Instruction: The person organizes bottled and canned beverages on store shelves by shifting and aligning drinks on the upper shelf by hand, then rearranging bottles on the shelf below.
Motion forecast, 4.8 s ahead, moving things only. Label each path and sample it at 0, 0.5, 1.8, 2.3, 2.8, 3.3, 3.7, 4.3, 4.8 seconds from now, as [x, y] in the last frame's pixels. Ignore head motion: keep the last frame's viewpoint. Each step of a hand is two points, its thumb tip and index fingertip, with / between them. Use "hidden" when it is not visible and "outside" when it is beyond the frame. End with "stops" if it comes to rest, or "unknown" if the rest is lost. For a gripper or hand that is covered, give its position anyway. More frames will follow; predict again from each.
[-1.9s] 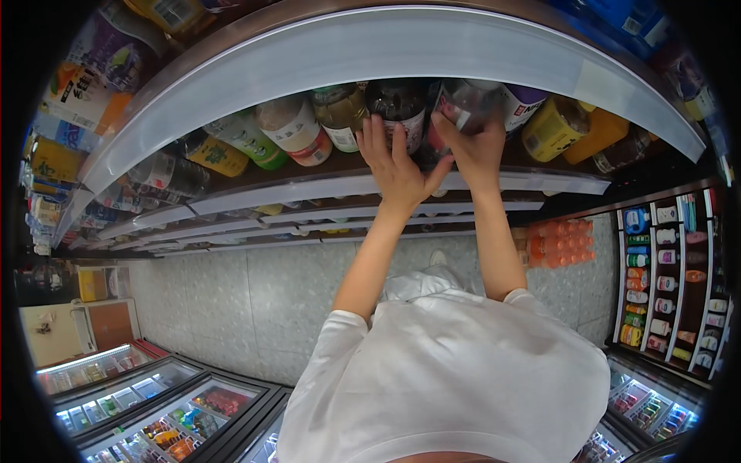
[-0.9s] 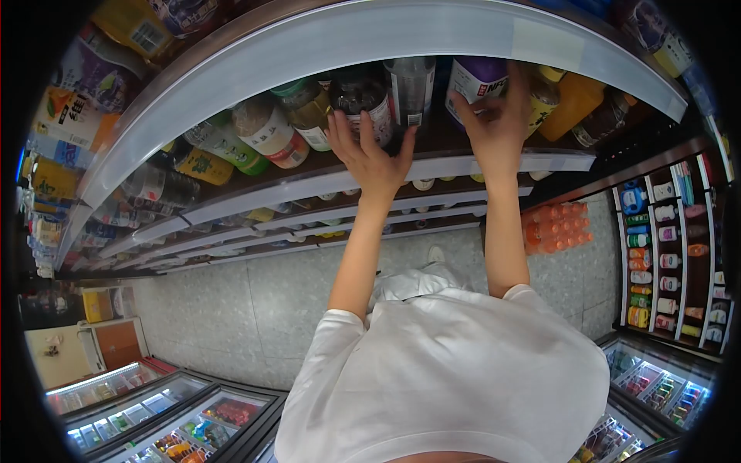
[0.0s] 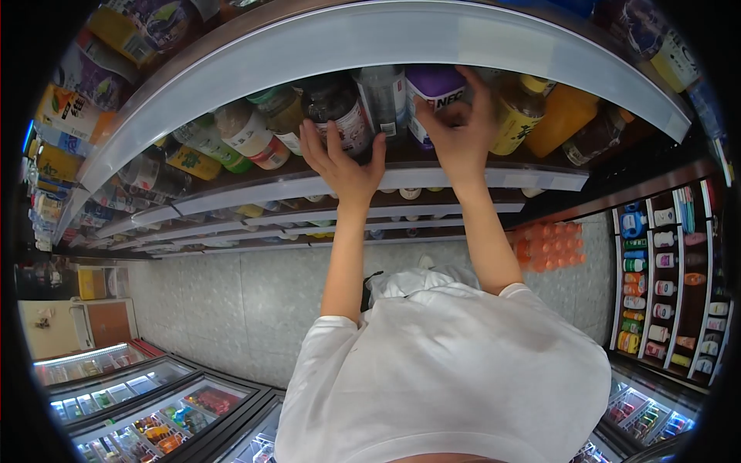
yellow chrysanthemum tea bottle: [518, 116] [518, 116] [466, 117] [467, 114] [467, 114] [467, 113] [465, 112] [503, 113] [525, 95]
white electrolyte water bottle with black cap: hidden hidden [533, 104] [533, 104] [533, 104] [527, 103] [540, 136] [570, 224] [578, 226]
right hand: [421, 103]/[455, 69] [524, 133]/[546, 120] [460, 146]/[494, 111] [565, 136]/[597, 124] [560, 101]/[586, 91] [515, 66]/[537, 69] [516, 150]/[555, 120] [577, 243]/[607, 197] [578, 242]/[612, 204]

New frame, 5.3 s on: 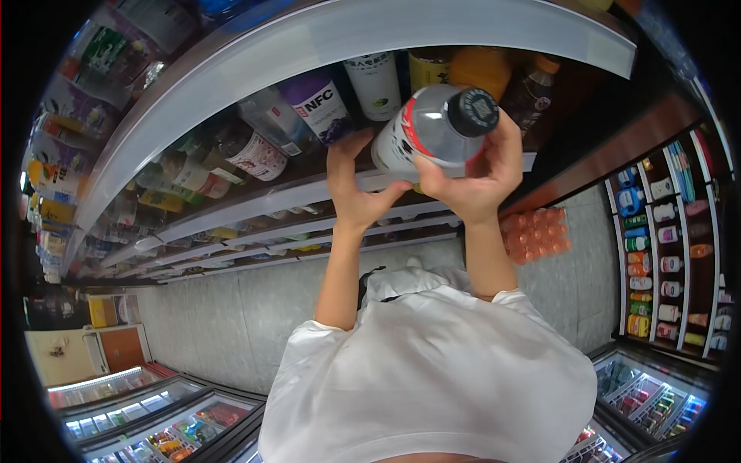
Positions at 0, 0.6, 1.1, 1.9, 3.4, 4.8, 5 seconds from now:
white electrolyte water bottle with black cap: [428, 131] [360, 108] stops
large orange juice bottle: [480, 69] [480, 69] [472, 91] [428, 100] [417, 102] stops
dark drink bottle with orange cap: [529, 96] [529, 96] [529, 96] [529, 96] [488, 91] [481, 94] [481, 94]
orange juice bottle: hidden hidden hidden [504, 67] [504, 67] [526, 77] [518, 80]
left hand: [411, 177]/[369, 134] [389, 135]/[333, 118] [389, 132]/[342, 120] [425, 152]/[346, 121] [404, 141]/[343, 120] stops
right hand: [409, 158]/[476, 95] [430, 97]/[460, 68] [456, 92]/[500, 62] [408, 107]/[454, 71] [470, 111]/[498, 95] [510, 86]/[541, 75] [504, 122]/[520, 130]

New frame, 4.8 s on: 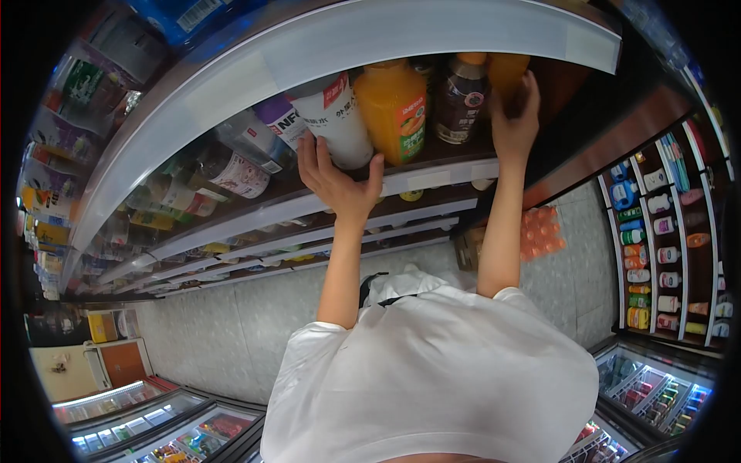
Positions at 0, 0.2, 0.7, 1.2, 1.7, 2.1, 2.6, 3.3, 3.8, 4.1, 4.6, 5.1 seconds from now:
dark drink bottle with orange cap: [461, 100] [461, 100] [462, 80] [457, 85] [457, 85] [457, 85] hidden hidden hidden hidden hidden hidden
pale tea bottle with white cap: hidden hidden hidden hidden hidden hidden hidden [285, 220] [285, 220] [284, 221] [286, 230] [307, 230]
left hand: [381, 153]/[320, 135] [381, 153]/[320, 135] [380, 153]/[319, 138] [379, 156]/[314, 138] [350, 178]/[311, 163] [310, 192]/[301, 186] [231, 239]/[226, 236] [255, 286]/[253, 273] [246, 281]/[245, 267] [255, 279]/[255, 266] [261, 238]/[259, 227] [285, 211]/[262, 206]
right hand: [491, 89]/[523, 75] [486, 126]/[503, 133] [449, 106]/[466, 115] [471, 129]/[478, 129] [467, 146]/[470, 148] [502, 446]/[426, 400] outside [271, 247]/[280, 229] [271, 215]/[284, 191] [276, 222]/[290, 192] [285, 245]/[289, 208] [306, 249]/[318, 216]

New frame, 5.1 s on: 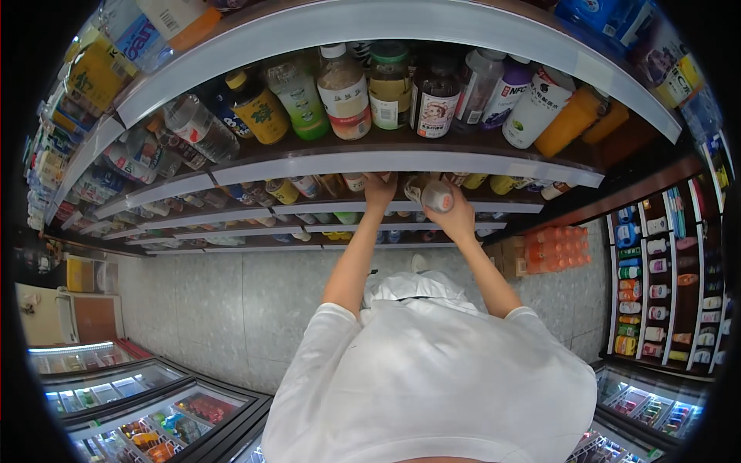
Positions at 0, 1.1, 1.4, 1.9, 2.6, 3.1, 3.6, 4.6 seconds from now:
pale tea bottle with white cap: [430, 192] [418, 196] [396, 191] hidden hidden hidden hidden hidden
left hand: [396, 171]/[368, 160] [393, 189]/[393, 181] [380, 208]/[375, 197] [384, 194]/[386, 189] [386, 195]/[374, 176] [402, 190]/[395, 170] [449, 178]/[449, 164] [446, 176]/[444, 166]
right hand: [427, 210]/[447, 181] [423, 208]/[428, 178] [395, 200]/[402, 175] [382, 172]/[389, 170] [396, 235]/[408, 219] [445, 183]/[465, 169] [467, 179]/[479, 163] [467, 173]/[468, 166]

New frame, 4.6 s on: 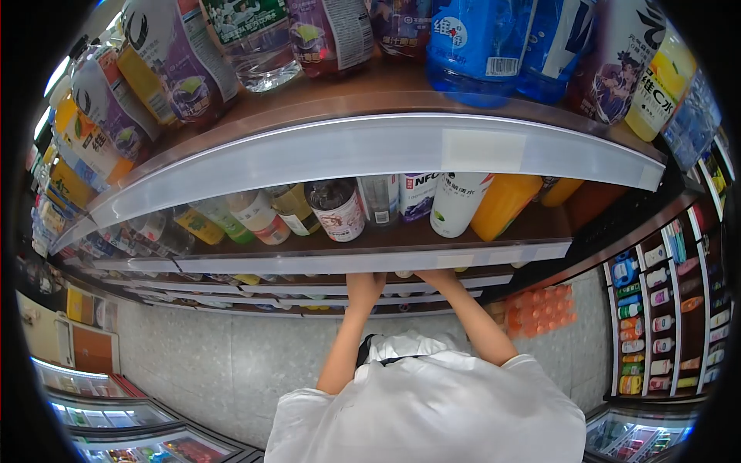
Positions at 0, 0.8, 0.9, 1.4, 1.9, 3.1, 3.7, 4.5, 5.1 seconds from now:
yellow drink bottle with yellow cap: hidden hidden hidden hidden hidden [428, 267] hidden hidden [450, 276]
left hand: [382, 267]/[379, 257] [384, 266]/[379, 259] [383, 268]/[378, 260] [374, 279]/[364, 269] [374, 287]/[362, 274] [408, 262]/[403, 253] [405, 261]/[403, 256] [440, 256]/[440, 245] [455, 281]/[450, 265]
right hand: [408, 260]/[410, 251] [406, 260]/[409, 251] [407, 259]/[410, 251] [397, 255]/[401, 247] [379, 264]/[384, 253] [440, 267]/[451, 255] [446, 264]/[453, 254] [465, 256]/[474, 241] [468, 264]/[479, 252]

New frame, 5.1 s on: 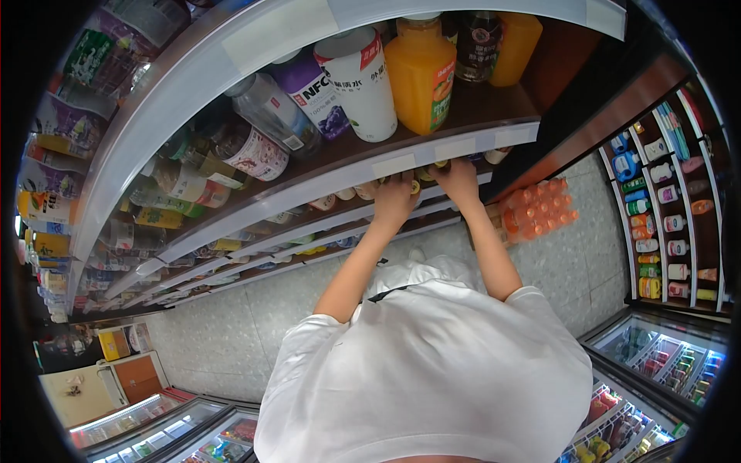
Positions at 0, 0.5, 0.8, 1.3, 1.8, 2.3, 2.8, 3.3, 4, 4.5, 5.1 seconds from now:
yellow drink bottle with yellow cap: [412, 185] [412, 180] [438, 169] hidden hidden hidden hidden hidden hidden hidden hidden
yellow drink bottle with yellow cap: [432, 170] [456, 205] [450, 215] [414, 189] [398, 182] [430, 171] [430, 171] [430, 171] hidden hidden hidden
clear tea bottle with white and orange cap: hidden hidden hidden hidden hidden hidden [457, 161] [476, 175] [447, 168] [456, 162] [456, 162]
left hand: [418, 189]/[408, 173] [419, 184]/[409, 170] [445, 168]/[438, 154] [389, 186]/[386, 178] [393, 200]/[389, 192] [418, 183]/[414, 173] [434, 181]/[420, 167] [437, 174]/[425, 170] [421, 181]/[418, 171] [439, 183]/[434, 174] [470, 176]/[451, 152]
right hand: [428, 168]/[438, 152] [456, 199]/[466, 189] [448, 216]/[457, 205] [407, 188]/[414, 173] [384, 167]/[389, 156] [458, 147]/[463, 136] [452, 149]/[462, 137] [472, 186]/[499, 169] [438, 175]/[459, 150] [472, 153]/[478, 145] [504, 138]/[512, 130]

